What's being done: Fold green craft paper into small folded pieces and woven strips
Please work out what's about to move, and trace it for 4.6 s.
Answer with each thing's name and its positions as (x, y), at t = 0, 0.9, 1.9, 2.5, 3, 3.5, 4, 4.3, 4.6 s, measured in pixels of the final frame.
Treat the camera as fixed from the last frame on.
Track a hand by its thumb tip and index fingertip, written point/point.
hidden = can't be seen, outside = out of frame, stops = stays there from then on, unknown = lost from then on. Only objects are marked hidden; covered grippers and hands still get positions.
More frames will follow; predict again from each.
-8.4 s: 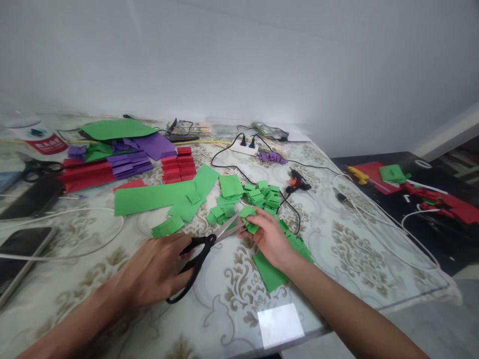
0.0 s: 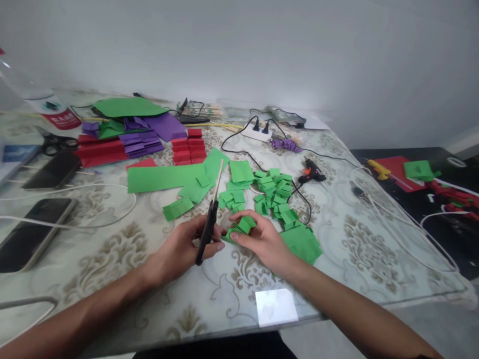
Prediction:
black-handled scissors: (212, 214) (203, 200) (214, 234) (218, 233) stops
folded green paper strip: (241, 227) (234, 226) (250, 207) stops
left hand: (222, 243)/(218, 238) (214, 227)/(200, 230) (204, 247)/(194, 250) (206, 248)/(197, 250) (207, 246)/(197, 251) stops
right hand: (228, 234)/(230, 222) (234, 224)/(237, 223) (253, 207)/(260, 203) (249, 212)/(256, 206) stops

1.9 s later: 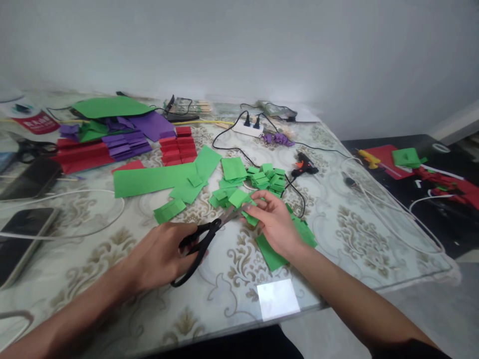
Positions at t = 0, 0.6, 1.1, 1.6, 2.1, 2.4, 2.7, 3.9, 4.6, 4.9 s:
black-handled scissors: (207, 235) (211, 234) (212, 233) (213, 232) (212, 232) (213, 230) (213, 231) (194, 202) (192, 207) (192, 207)
folded green paper strip: (243, 204) (240, 207) (241, 208) (240, 207) (240, 208) (242, 206) (241, 207) (238, 214) (227, 238) (221, 246)
left hand: (198, 248)/(188, 252) (201, 250)/(192, 252) (202, 247)/(192, 252) (203, 246)/(193, 254) (201, 246)/(193, 253) (201, 246)/(191, 253) (200, 245)/(191, 252) (184, 215)/(177, 220) (205, 233)/(211, 218) (213, 245)/(214, 245)
right hand: (245, 205)/(253, 200) (242, 210)/(250, 203) (243, 210)/(251, 204) (242, 210)/(252, 204) (242, 210)/(251, 205) (242, 210)/(250, 205) (242, 210)/(250, 205) (232, 221)/(231, 206) (228, 257)/(216, 233) (224, 269)/(212, 240)

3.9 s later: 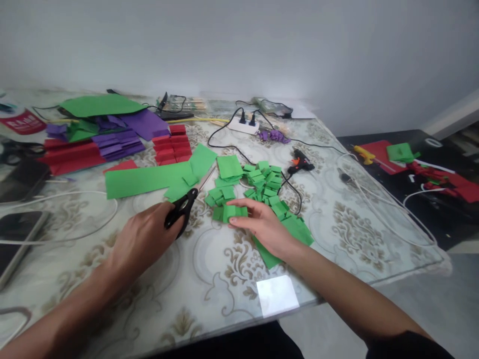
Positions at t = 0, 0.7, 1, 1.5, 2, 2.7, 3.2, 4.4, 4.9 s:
folded green paper strip: (234, 212) (223, 238) (216, 245) stops
left hand: (180, 215)/(173, 221) (201, 232)/(207, 217) (209, 245)/(210, 244) (208, 242)/(209, 242) (204, 240)/(210, 242) (198, 242)/(210, 247) (210, 241)/(212, 241) (210, 244)/(212, 245) (207, 237)/(209, 242)
right hand: (228, 220)/(227, 205) (224, 257)/(212, 232) (220, 268)/(207, 240) (215, 246)/(218, 240) (221, 240)/(220, 239) (212, 245)/(216, 233) (213, 246)/(217, 236) (213, 242)/(216, 237) (212, 241)/(216, 238)

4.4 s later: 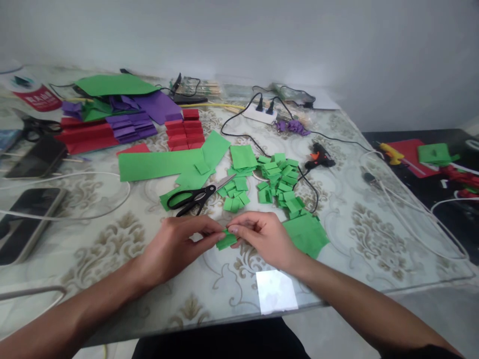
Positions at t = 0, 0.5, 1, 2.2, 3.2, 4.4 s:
folded green paper strip: (227, 239) (226, 236) (225, 237) (226, 238) (221, 244) (220, 249)
right hand: (225, 233)/(227, 228) (225, 232)/(227, 229) (223, 234)/(226, 230) (223, 233)/(227, 233) (230, 235)/(224, 232) (231, 241)/(225, 236)

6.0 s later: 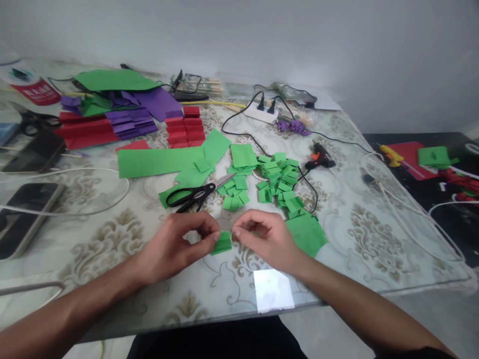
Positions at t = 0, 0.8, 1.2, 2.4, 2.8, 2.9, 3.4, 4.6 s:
folded green paper strip: (222, 242) (224, 240) (222, 236) (226, 232) (226, 230) (229, 228) (228, 222) (228, 233)
left hand: (219, 233)/(216, 242) (216, 230)/(212, 237) (215, 227)/(212, 234) (218, 231)/(217, 231) (219, 234)/(224, 221) (217, 228)/(219, 225) (222, 233)/(219, 220) (213, 226)/(221, 229)
right hand: (231, 231)/(233, 235) (226, 233)/(230, 234) (221, 260)/(224, 240) (222, 237)/(228, 232) (222, 238)/(231, 221) (222, 236)/(234, 214) (225, 228)/(234, 215) (233, 225)/(228, 225)

